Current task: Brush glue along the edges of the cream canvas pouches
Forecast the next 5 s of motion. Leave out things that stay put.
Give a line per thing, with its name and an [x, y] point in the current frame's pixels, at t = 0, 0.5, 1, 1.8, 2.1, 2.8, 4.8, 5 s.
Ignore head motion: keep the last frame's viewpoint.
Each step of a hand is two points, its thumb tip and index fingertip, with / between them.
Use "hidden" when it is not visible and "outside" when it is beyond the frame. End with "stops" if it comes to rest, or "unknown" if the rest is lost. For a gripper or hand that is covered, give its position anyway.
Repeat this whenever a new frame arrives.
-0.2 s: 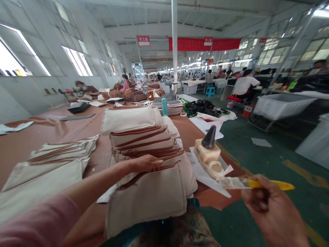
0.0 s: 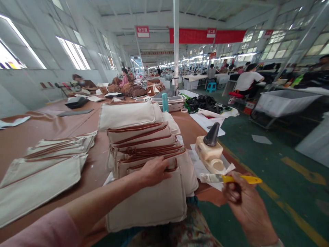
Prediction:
yellow-handled glue brush: [229, 179] [228, 179] [246, 186] [199, 173] [205, 167] [209, 189] [241, 180] [257, 173]
cream canvas pouch: [147, 200] [152, 206] [149, 204] [153, 208] [154, 208] [140, 218] [61, 183] [61, 183]
cream canvas pouch: hidden [159, 169] [159, 169] [159, 169] [159, 169] [159, 169] [144, 183] [158, 181]
left hand: [169, 176]/[167, 171] [170, 179]/[168, 178] [157, 191]/[154, 194] [167, 189]/[177, 187] [171, 191]/[179, 190] [178, 211]/[175, 214] [146, 168]/[148, 162] [171, 159]/[170, 157]
right hand: [230, 176]/[235, 181] [227, 177]/[229, 176] [244, 180]/[251, 190] [196, 167]/[199, 170] [201, 161]/[203, 165] [203, 184]/[203, 186] [246, 176]/[244, 179] [251, 167]/[249, 168]

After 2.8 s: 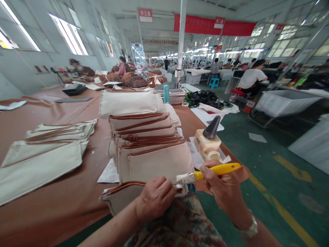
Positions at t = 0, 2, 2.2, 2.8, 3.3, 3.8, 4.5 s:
yellow-handled glue brush: [206, 174] [235, 168] [250, 162] [229, 156] [236, 166] [245, 163] [250, 162]
cream canvas pouch: [139, 198] [61, 163] stops
cream canvas pouch: [159, 163] [153, 167] [158, 167] [161, 173] [166, 175] [182, 192] [183, 198]
left hand: [175, 192]/[172, 195] [145, 154]/[147, 149] [170, 148]/[169, 146] [172, 154]/[170, 154] [173, 156]/[172, 160] [184, 164]/[186, 167] [193, 183]/[194, 186]
right hand: [200, 168]/[200, 171] [241, 163]/[238, 167] [246, 157]/[244, 158] [224, 156]/[221, 156] [237, 163]/[233, 164] [246, 154]/[242, 159] [250, 152]/[245, 158]

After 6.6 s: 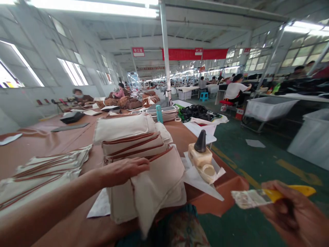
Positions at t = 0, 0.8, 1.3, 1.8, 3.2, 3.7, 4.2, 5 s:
yellow-handled glue brush: [272, 196] [224, 176] [211, 162] [225, 168] hidden hidden hidden [211, 171]
cream canvas pouch: [157, 184] [158, 191] [168, 206] [163, 217] outside [30, 210] stops
cream canvas pouch: [122, 200] [122, 200] [122, 200] [122, 200] [122, 200] [137, 189] [145, 186] [155, 214]
left hand: [138, 170]/[151, 173] [171, 162]/[171, 161] [178, 183]/[178, 189] [180, 197]/[181, 197] [9, 187]/[20, 170] [151, 168]/[149, 166] [166, 166]/[164, 164] [171, 191]/[173, 193]
right hand: [272, 184]/[277, 196] [224, 167]/[227, 177] [210, 154]/[210, 159] [222, 159]/[223, 166] unknown

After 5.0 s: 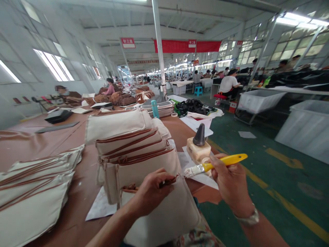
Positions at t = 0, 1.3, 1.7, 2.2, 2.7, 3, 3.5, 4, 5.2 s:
yellow-handled glue brush: [213, 165] hidden hidden [215, 159] [226, 167] [235, 169] [203, 177] [216, 170] [246, 191]
cream canvas pouch: [159, 213] [187, 217] [161, 189] [141, 194] [144, 202] [147, 210] [155, 224] [159, 223] [152, 213]
left hand: [174, 187]/[175, 189] [208, 183]/[192, 186] [165, 152]/[159, 170] [153, 168]/[150, 161] [154, 169]/[150, 169] [159, 179]/[158, 168] [169, 196]/[168, 197] [175, 203]/[176, 204] [167, 200]/[165, 197]

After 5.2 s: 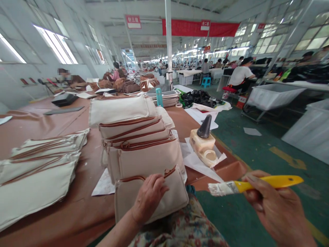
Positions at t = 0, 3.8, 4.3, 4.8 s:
cream canvas pouch: [152, 196] [5, 203] stops
left hand: [167, 186]/[166, 183] [83, 148]/[90, 140] [144, 130]/[141, 130] [172, 144]/[168, 143]

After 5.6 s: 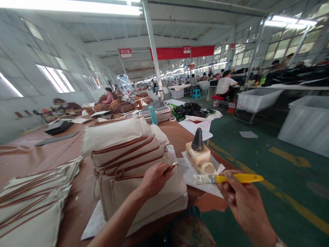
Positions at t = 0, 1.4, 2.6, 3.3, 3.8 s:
yellow-handled glue brush: [226, 179] [208, 195] [272, 208] [246, 196] [231, 189]
cream canvas pouch: [152, 198] [134, 213] [156, 205] [151, 215] [149, 214]
left hand: [171, 172]/[168, 176] [179, 215]/[176, 212] [153, 203]/[151, 203] [149, 179]/[157, 175] [155, 168]/[152, 170]
right hand: [224, 174]/[227, 177] [207, 186]/[208, 193] [271, 204]/[270, 205] unknown

